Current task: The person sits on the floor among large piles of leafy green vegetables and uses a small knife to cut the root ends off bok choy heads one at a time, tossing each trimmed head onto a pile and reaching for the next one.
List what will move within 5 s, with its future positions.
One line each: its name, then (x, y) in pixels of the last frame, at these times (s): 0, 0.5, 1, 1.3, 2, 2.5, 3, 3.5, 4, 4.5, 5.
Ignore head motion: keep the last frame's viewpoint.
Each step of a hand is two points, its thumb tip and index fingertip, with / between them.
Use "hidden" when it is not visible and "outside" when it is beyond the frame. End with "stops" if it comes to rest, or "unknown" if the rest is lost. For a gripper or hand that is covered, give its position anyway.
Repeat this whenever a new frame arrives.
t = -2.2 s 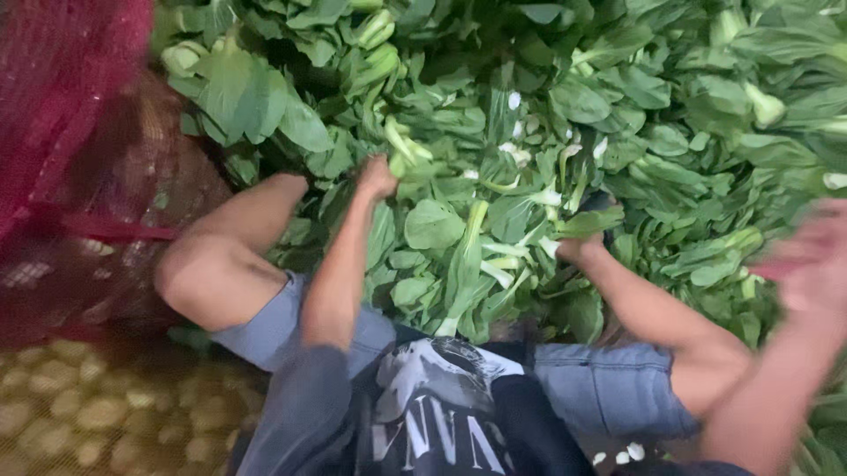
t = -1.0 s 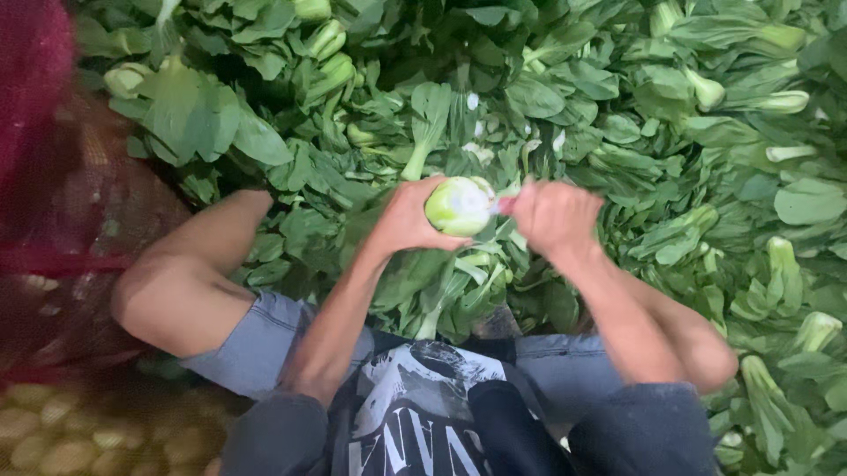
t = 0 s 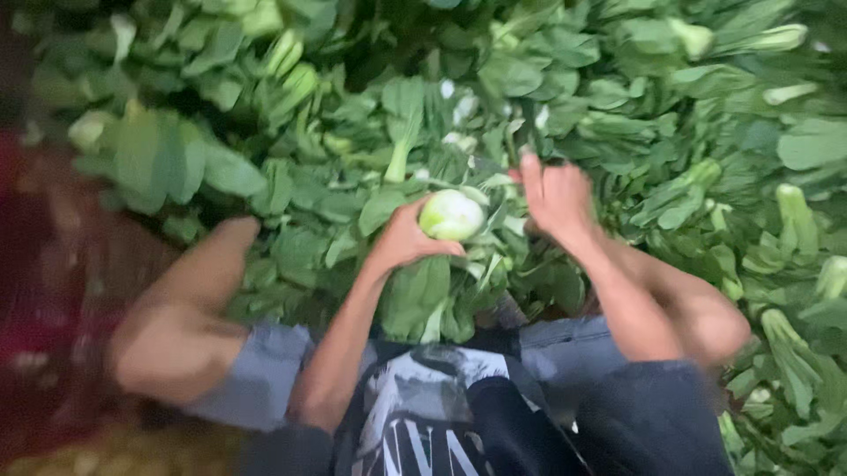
small knife with red handle: (503, 171) hidden hidden hidden (761, 243) (640, 226) (478, 205) (585, 204) (668, 204) (733, 204) (706, 198)
bok choy head: hidden hidden hidden hidden (358, 167) (381, 161) (446, 193) (455, 196) (487, 237) hidden hidden
small bok choy head: (261, 17) (261, 17) (261, 17) (261, 17) (261, 17) (261, 17) (261, 17) (261, 17) (261, 17) (261, 17) (240, 6)
left hand: (458, 243)/(452, 198) (442, 221)/(436, 193) (406, 196)/(409, 180) (355, 160)/(348, 142) (372, 171)/(341, 143) (417, 177)/(363, 128) (471, 225)/(451, 174) (452, 209)/(440, 169) (355, 189)/(364, 194) (415, 146)/(395, 125) (271, 38)/outside
right hand: (506, 180)/(510, 192) (440, 252)/(469, 211) (459, 244)/(482, 203) (499, 217)/(509, 191) (505, 211)/(510, 203) (573, 188)/(566, 184) (510, 180)/(501, 200) (514, 172)/(509, 181) (503, 257)/(511, 207) (518, 224)/(513, 204) (520, 211)/(517, 196)

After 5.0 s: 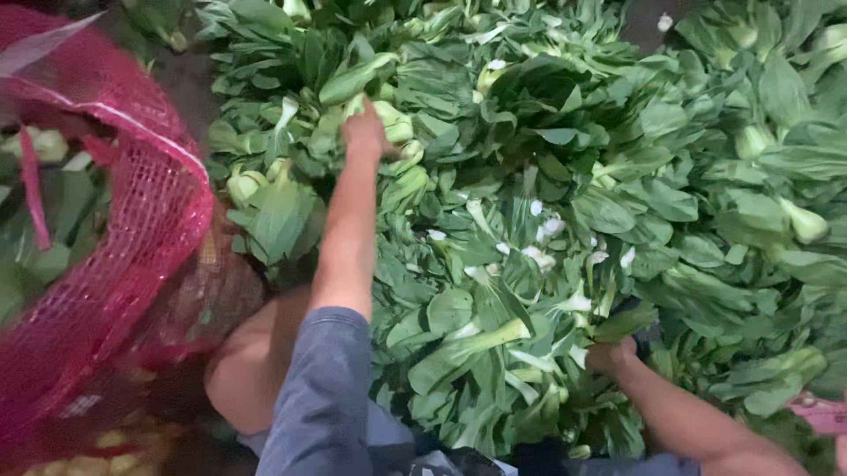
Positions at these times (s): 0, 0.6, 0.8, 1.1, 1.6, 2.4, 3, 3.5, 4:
small knife with red handle: (821, 413) (634, 374) (560, 358) (548, 363) (586, 330) (702, 303) (564, 338) (542, 348) hidden
small bok choy head: (389, 124) (475, 284) (509, 331) (529, 347) (557, 347) (661, 343) (578, 374) (567, 376) (619, 358)
bok choy head: hidden (426, 236) (426, 236) (426, 236) (426, 236) (451, 241) (530, 319) (531, 333) (498, 300)
left hand: (404, 149)/(374, 86) (493, 296)/(486, 268) (530, 357)/(520, 314) (550, 378)/(531, 334) (539, 326)/(548, 306) (452, 257)/(435, 228) (530, 344)/(527, 286) (526, 356)/(528, 307) (496, 316)/(475, 277)
right hand: (589, 350)/(589, 332) (678, 348)/(667, 336) (592, 352)/(586, 365) (575, 352)/(580, 368) (566, 358)/(568, 323) (628, 350)/(649, 321) (561, 376)/(588, 352) (555, 378)/(575, 356) (592, 366)/(617, 329)

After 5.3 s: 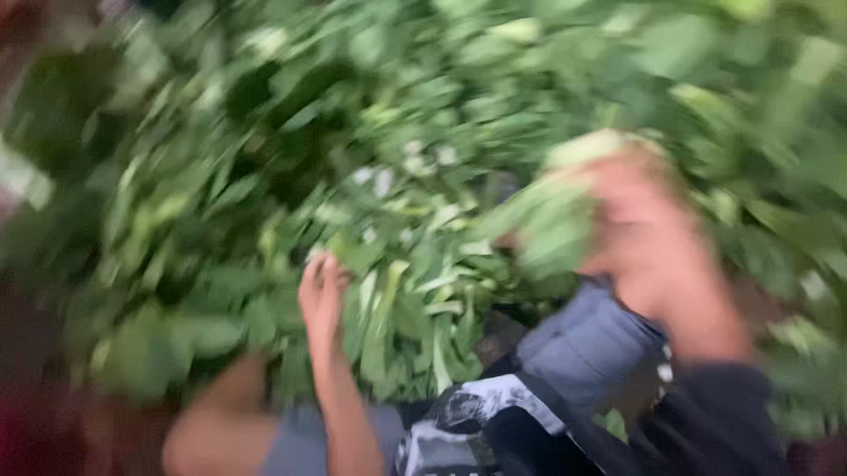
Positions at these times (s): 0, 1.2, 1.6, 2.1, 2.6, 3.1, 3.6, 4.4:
small knife with red handle: hidden (587, 157) (414, 231) (378, 251) (431, 169) (422, 178) (424, 199) (387, 232)
large bok choy head: (143, 341) (221, 271) (306, 268) (308, 267) (317, 266) (380, 242) (403, 259) (343, 264)
large bok choy head: (93, 342) (93, 342) (93, 342) (93, 342) (93, 342) hidden hidden (286, 263)
left hand: (329, 262)/(330, 255) (261, 284)/(238, 281) (376, 264)/(328, 238) (383, 254)/(331, 244) (384, 253)/(347, 245) (124, 295)/(104, 301) (242, 288)/(224, 285) (358, 273)/(305, 218)
right hand: (497, 228)/(497, 201) (470, 228)/(468, 214) (424, 231)/(431, 220) (385, 223)/(407, 230) (433, 191)/(434, 192) (436, 241)/(410, 218) (419, 257)/(404, 231) (408, 266)/(390, 220)

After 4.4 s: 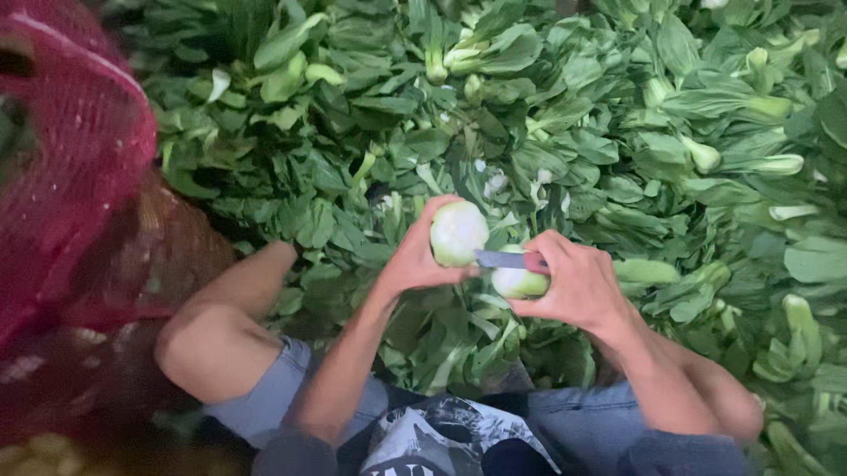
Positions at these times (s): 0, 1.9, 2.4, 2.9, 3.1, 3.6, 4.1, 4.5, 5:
small knife with red handle: (517, 260) (688, 346) (642, 255) (560, 281) (524, 280) (500, 288) (538, 255) (616, 226) (599, 243)
bok choy head: hidden hidden (429, 227) (432, 232) (453, 255) (479, 279) (512, 279) (610, 270) (587, 296)
right hand: (513, 299)/(529, 253) (535, 293)/(538, 290) (630, 270)/(619, 268) (562, 276)/(558, 286) (545, 262)/(540, 286) (525, 269)/(532, 287) (529, 291)/(524, 262) (655, 267)/(594, 258) (636, 308)/(572, 277)

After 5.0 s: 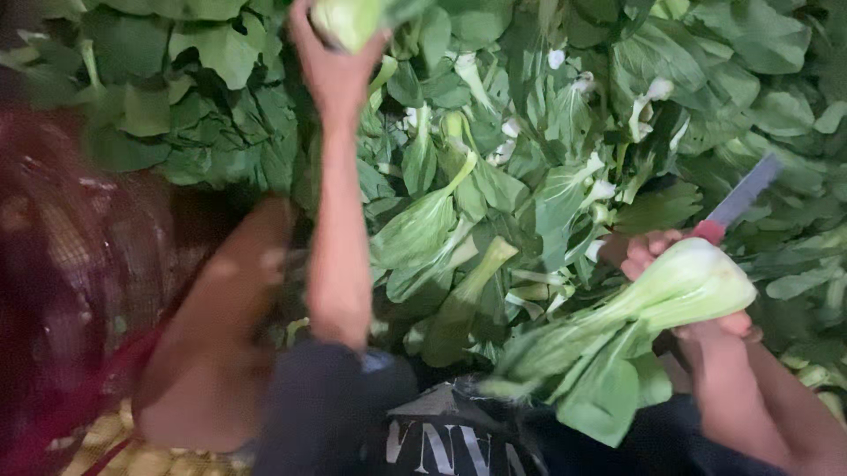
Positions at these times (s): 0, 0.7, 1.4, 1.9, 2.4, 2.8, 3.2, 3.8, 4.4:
small knife with red handle: (721, 218) (577, 272) (663, 229) (573, 228) (626, 204) (602, 217) (701, 252) outside (567, 259)
bok choy head: (675, 291) (577, 297) (629, 257) (539, 284) (584, 244) (555, 248) (670, 242) hidden hidden
bok choy head: (349, 19) (530, 224) (503, 232) (510, 236) (553, 210) (532, 216) (663, 210) hidden hidden
small bok choy head: hidden hidden hidden hidden (444, 184) (436, 191) (438, 161) (440, 117) (523, 224)
left hand: (380, 36)/outside (548, 271)/(530, 188) (506, 271)/(512, 215) (457, 194)/(479, 188) (457, 193)/(429, 187) (450, 199)/(430, 183) (450, 246)/(448, 239) (462, 113)/(431, 124) (539, 248)/(530, 196)
right hand: (746, 335)/(661, 252) (563, 314)/(605, 281) (600, 287)/(640, 238) (552, 291)/(531, 243) (616, 245)/(574, 218) (588, 250)/(548, 229) (676, 243)/(641, 217) (581, 210)/(593, 205) (592, 268)/(607, 269)

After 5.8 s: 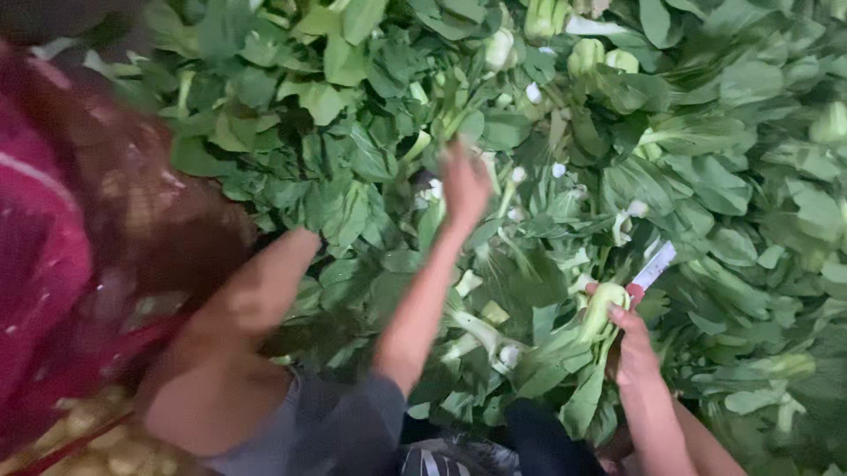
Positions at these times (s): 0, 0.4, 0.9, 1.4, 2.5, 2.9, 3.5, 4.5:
small knife with red handle: (642, 280) (676, 295) (615, 323) (560, 394) (810, 453) (782, 440) (748, 425) hidden
small bok choy head: (600, 311) (625, 323) (575, 342) (576, 419) (722, 428) hidden hidden hidden
small bok choy head: hidden (498, 184) (534, 296) (533, 361) (685, 398) hidden hidden hidden
leafy bok choy head: hidden hidden hidden hidden hidden hidden (336, 96) (475, 273)
left hand: (491, 162)/(475, 150) (488, 201)/(491, 160) (545, 317)/(546, 281) (544, 396)/(544, 350) (466, 347)/(472, 336) (442, 222)/(413, 183) (316, 155)/(324, 144) (455, 389)/(453, 358)
right hand: (612, 309)/(593, 288) (628, 327)/(615, 286) (554, 348)/(567, 315) (562, 427)/(588, 407) (585, 382)/(584, 353) (566, 342)/(570, 325) (573, 340)/(572, 325) (458, 276)/(486, 248)

